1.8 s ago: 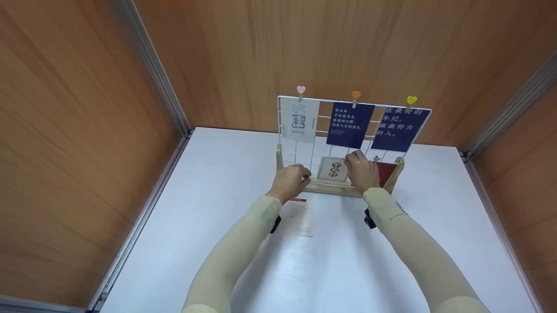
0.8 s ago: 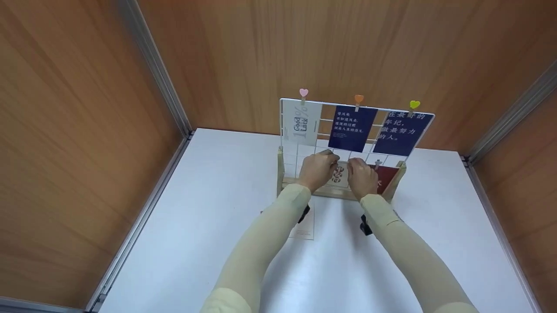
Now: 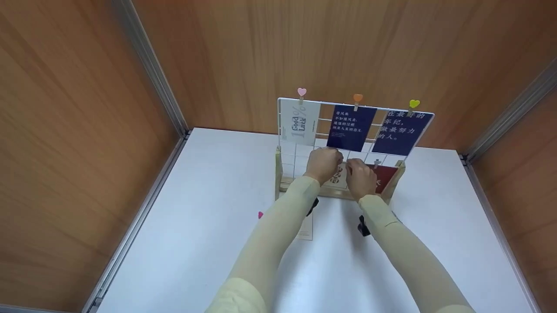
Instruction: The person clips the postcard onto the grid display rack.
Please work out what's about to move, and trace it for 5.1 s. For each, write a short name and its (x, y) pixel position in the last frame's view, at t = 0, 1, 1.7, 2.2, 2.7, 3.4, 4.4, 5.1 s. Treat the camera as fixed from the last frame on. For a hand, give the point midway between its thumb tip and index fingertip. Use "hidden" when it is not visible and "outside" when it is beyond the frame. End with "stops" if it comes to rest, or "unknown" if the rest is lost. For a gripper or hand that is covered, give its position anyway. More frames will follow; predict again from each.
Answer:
left hand: (335, 160) (337, 159) (337, 159) (333, 160) (304, 164) (265, 205) (261, 214) (259, 214)
right hand: (343, 164) (343, 164) (343, 164) (343, 164) (325, 184) (301, 213) (302, 219) (302, 218)

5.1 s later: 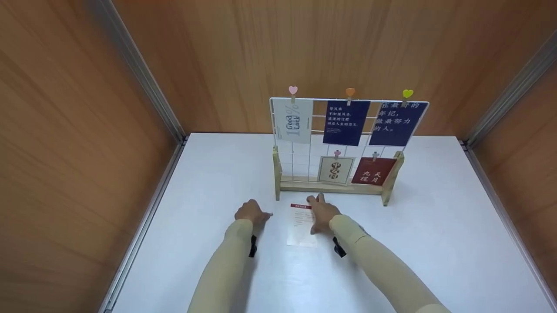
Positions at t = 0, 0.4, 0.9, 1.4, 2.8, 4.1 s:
white postcard with red header: (301, 224) (307, 223) (311, 221) (306, 221) (293, 171) (290, 164)
hot pink heart clip: (270, 214) (270, 208) (272, 206) (268, 201) (266, 177) (280, 157)
left hand: (261, 214) (264, 212) (266, 207) (266, 201) (266, 177) (281, 159)
right hand: (304, 215) (305, 211) (309, 204) (305, 201) (303, 164) (298, 155)

